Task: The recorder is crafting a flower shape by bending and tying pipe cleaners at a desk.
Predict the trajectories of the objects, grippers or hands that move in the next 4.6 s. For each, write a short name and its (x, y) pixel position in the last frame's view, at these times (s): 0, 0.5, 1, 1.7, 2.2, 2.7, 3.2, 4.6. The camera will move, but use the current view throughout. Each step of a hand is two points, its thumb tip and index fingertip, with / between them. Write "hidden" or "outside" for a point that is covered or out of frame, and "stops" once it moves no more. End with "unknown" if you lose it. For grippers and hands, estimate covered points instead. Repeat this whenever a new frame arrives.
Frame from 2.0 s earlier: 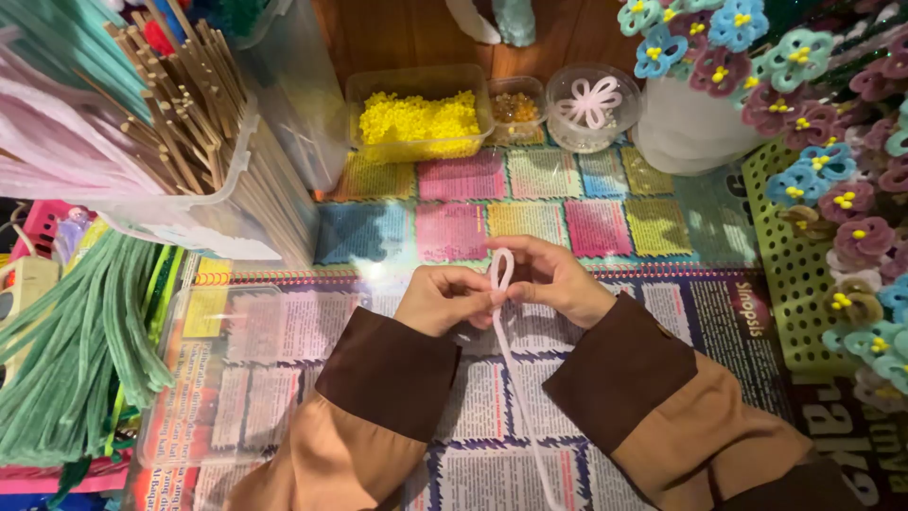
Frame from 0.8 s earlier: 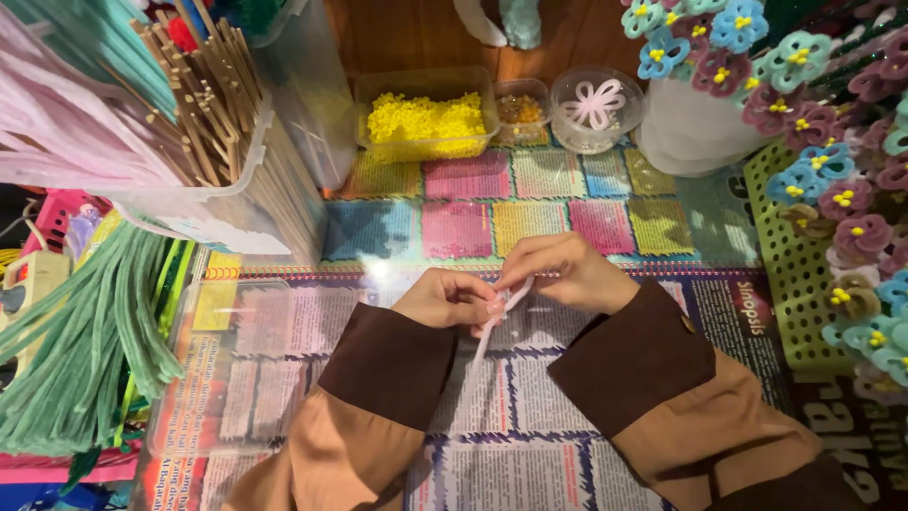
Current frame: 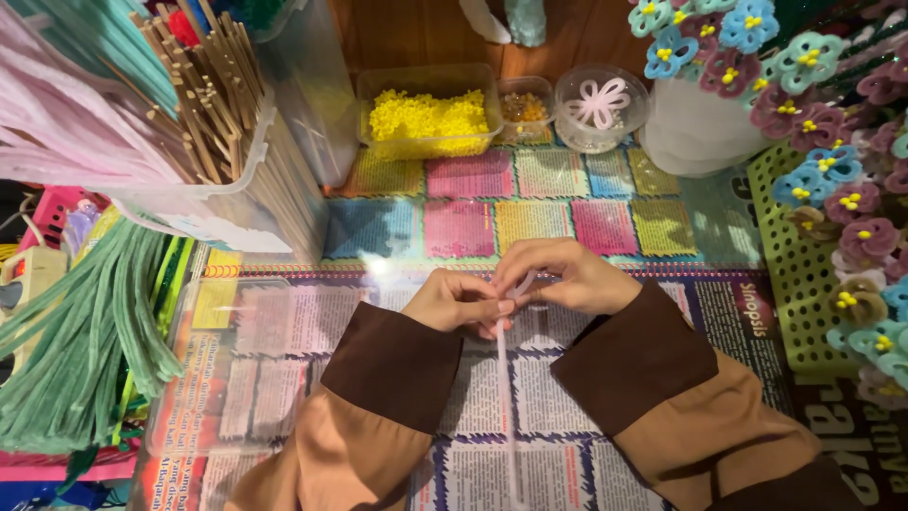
light pink pipe cleaner: (501, 321) (496, 320) (500, 304) (502, 323) (500, 326) (505, 319) (508, 309) (474, 262)
left hand: (504, 306)/(509, 308) (502, 306)/(506, 306) (501, 302)/(501, 293) (508, 303)/(511, 303) (511, 304)/(512, 307) (502, 289)/(500, 284) (506, 298)/(505, 284) (470, 260)/(471, 264)
right hand: (518, 310)/(504, 293) (514, 294)/(512, 288) (504, 276)/(507, 281) (525, 292)/(505, 284) (519, 295)/(518, 289) (511, 265)/(508, 271) (514, 253)/(510, 263) (497, 280)/(496, 266)

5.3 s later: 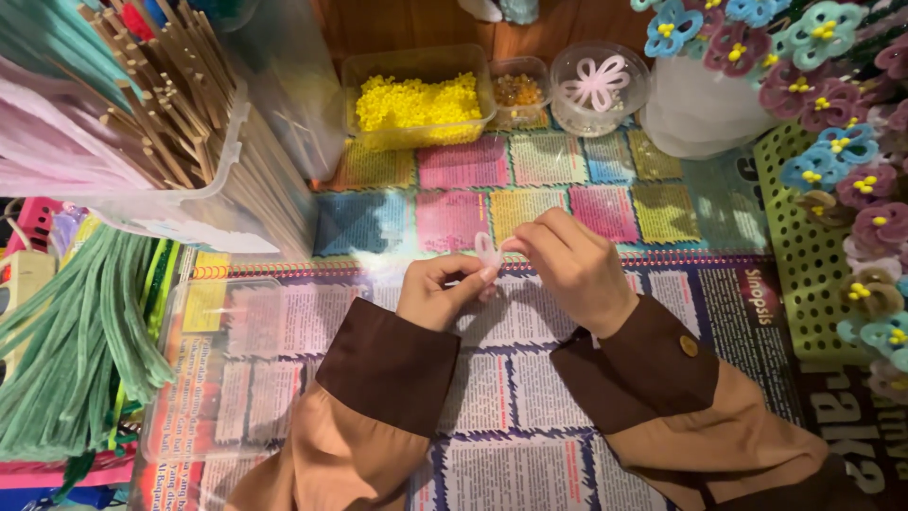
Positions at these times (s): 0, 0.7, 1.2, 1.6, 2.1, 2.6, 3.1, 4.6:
light pink pipe cleaner: (491, 255) (494, 260) (496, 259) (496, 266) (497, 269) (499, 277) stops
left hand: (488, 274)/(492, 279) (494, 284)/(498, 283) (492, 279)/(495, 280) (493, 280)/(495, 277) (495, 285)/(494, 291) (496, 290)/(497, 292) stops
right hand: (511, 244)/(520, 235) (516, 241)/(517, 227) (517, 244)/(507, 241) (518, 241)/(509, 233) (522, 258)/(495, 229) (529, 272)/(505, 256) (519, 278)/(507, 260) (521, 276)/(506, 252)

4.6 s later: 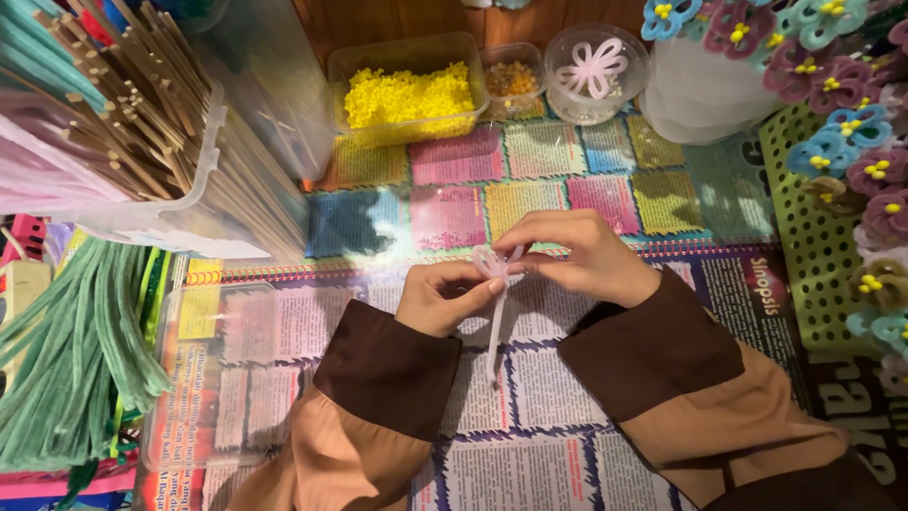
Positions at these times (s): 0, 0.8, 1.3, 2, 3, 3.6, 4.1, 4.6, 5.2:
left hand: (494, 287)/(497, 284) (492, 290)/(493, 291) (495, 293)/(494, 295) (494, 289)/(489, 287) (486, 287)/(489, 284) (489, 280)/(488, 266) (494, 286)/(495, 277) (495, 292)/(499, 289) (498, 292)/(499, 280)
right hand: (516, 268)/(500, 244) (514, 265)/(497, 233) (518, 278)/(499, 254) (509, 278)/(507, 269) (523, 276)/(506, 263) (504, 257)/(503, 260) (504, 264)/(506, 264) (509, 259)/(504, 257) (508, 260)/(495, 247)

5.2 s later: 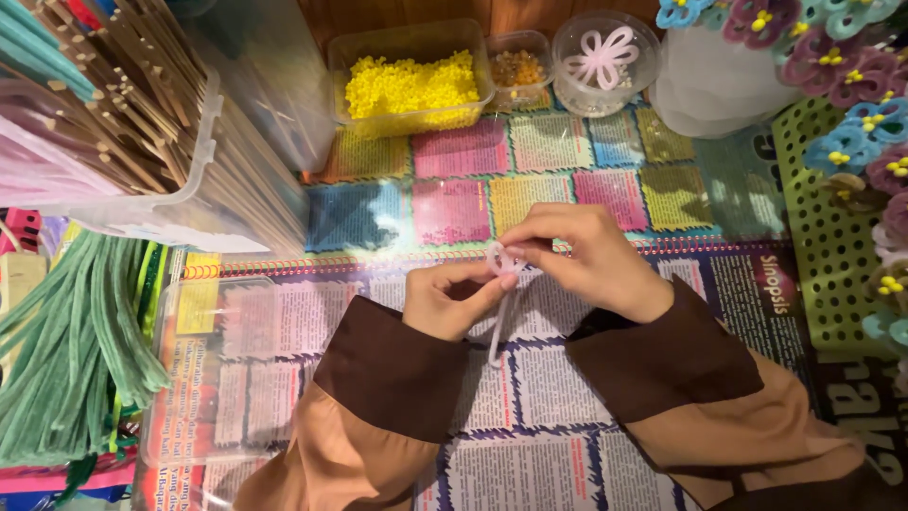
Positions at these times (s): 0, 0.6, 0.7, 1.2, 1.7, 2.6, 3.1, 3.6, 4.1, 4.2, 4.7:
light pink pipe cleaner: (505, 267) (503, 265) (502, 266) (507, 274) (510, 275) (502, 267) (481, 250) (465, 242) stops
left hand: (506, 284)/(506, 272) (499, 281)/(503, 278) (499, 281)/(502, 278) (507, 289)/(515, 285) (510, 290)/(515, 286) (498, 281)/(501, 279) (480, 265)/(483, 263) (464, 257)/(473, 259) stops
right hand: (518, 252)/(505, 239) (525, 232)/(508, 227) (515, 252)/(505, 247) (518, 257)/(502, 248) (511, 253)/(507, 258) (520, 243)/(510, 245) (493, 298)/(499, 244) (518, 259)/(498, 247) (505, 271)/(491, 256) (508, 269)/(492, 253) (509, 264)/(486, 240)

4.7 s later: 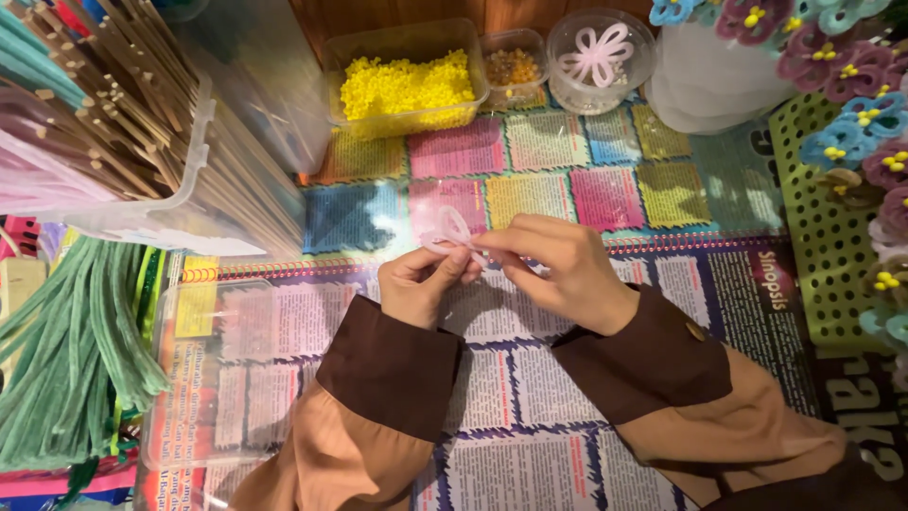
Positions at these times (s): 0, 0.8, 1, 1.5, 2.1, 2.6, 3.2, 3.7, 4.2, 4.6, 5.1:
light pink pipe cleaner: (458, 237) (457, 238) (460, 242) (476, 255) (476, 249) (482, 251) (481, 254) (471, 249) (474, 255) (479, 254) (476, 245)
left hand: (460, 255)/(467, 252) (458, 254)/(465, 254) (463, 256)/(471, 256) (484, 274)/(484, 275) (484, 270)/(485, 268) (484, 270)/(486, 267) (487, 274)/(490, 265) (474, 271)/(480, 268) (478, 284)/(483, 275) (480, 279)/(478, 277) (473, 267)/(477, 274)
right hand: (504, 261)/(480, 238) (500, 266)/(480, 244) (506, 257)/(502, 241) (517, 227)/(517, 222) (511, 226)/(508, 219) (512, 232)/(504, 227) (509, 235)/(504, 229) (524, 263)/(490, 250) (515, 278)/(503, 263) (502, 272)/(503, 261) (507, 261)/(504, 239)

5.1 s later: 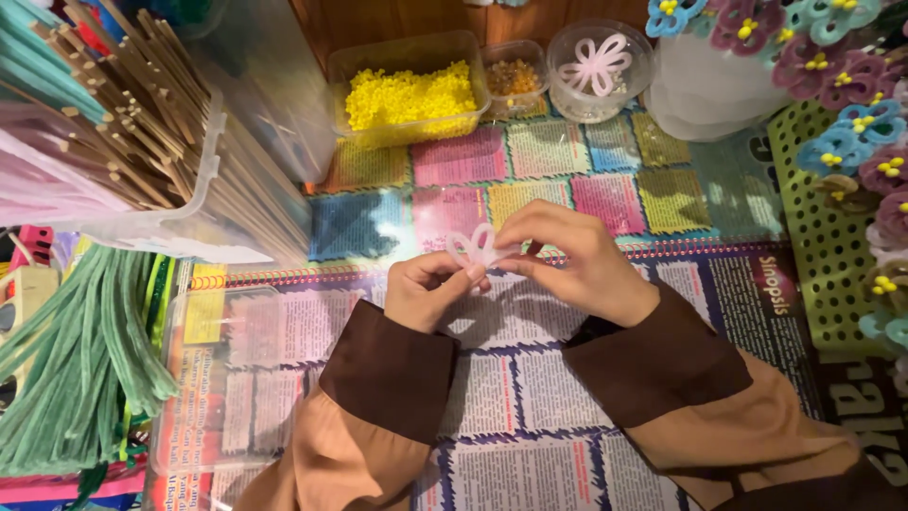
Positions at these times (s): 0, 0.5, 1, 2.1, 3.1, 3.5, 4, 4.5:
left hand: (474, 272)/(478, 279) (481, 277)/(483, 283) (462, 268)/(475, 271) (488, 282)/(484, 272) (487, 278)/(488, 271) (464, 260)/(459, 250) (469, 259)/(470, 251) (462, 256)/(467, 249)
right hand: (506, 266)/(503, 244) (506, 265)/(491, 245) (515, 285)/(499, 262) (503, 258)/(502, 262) (514, 243)/(500, 233) (496, 264)/(494, 247) (498, 265)/(493, 254) (499, 258)/(499, 247)

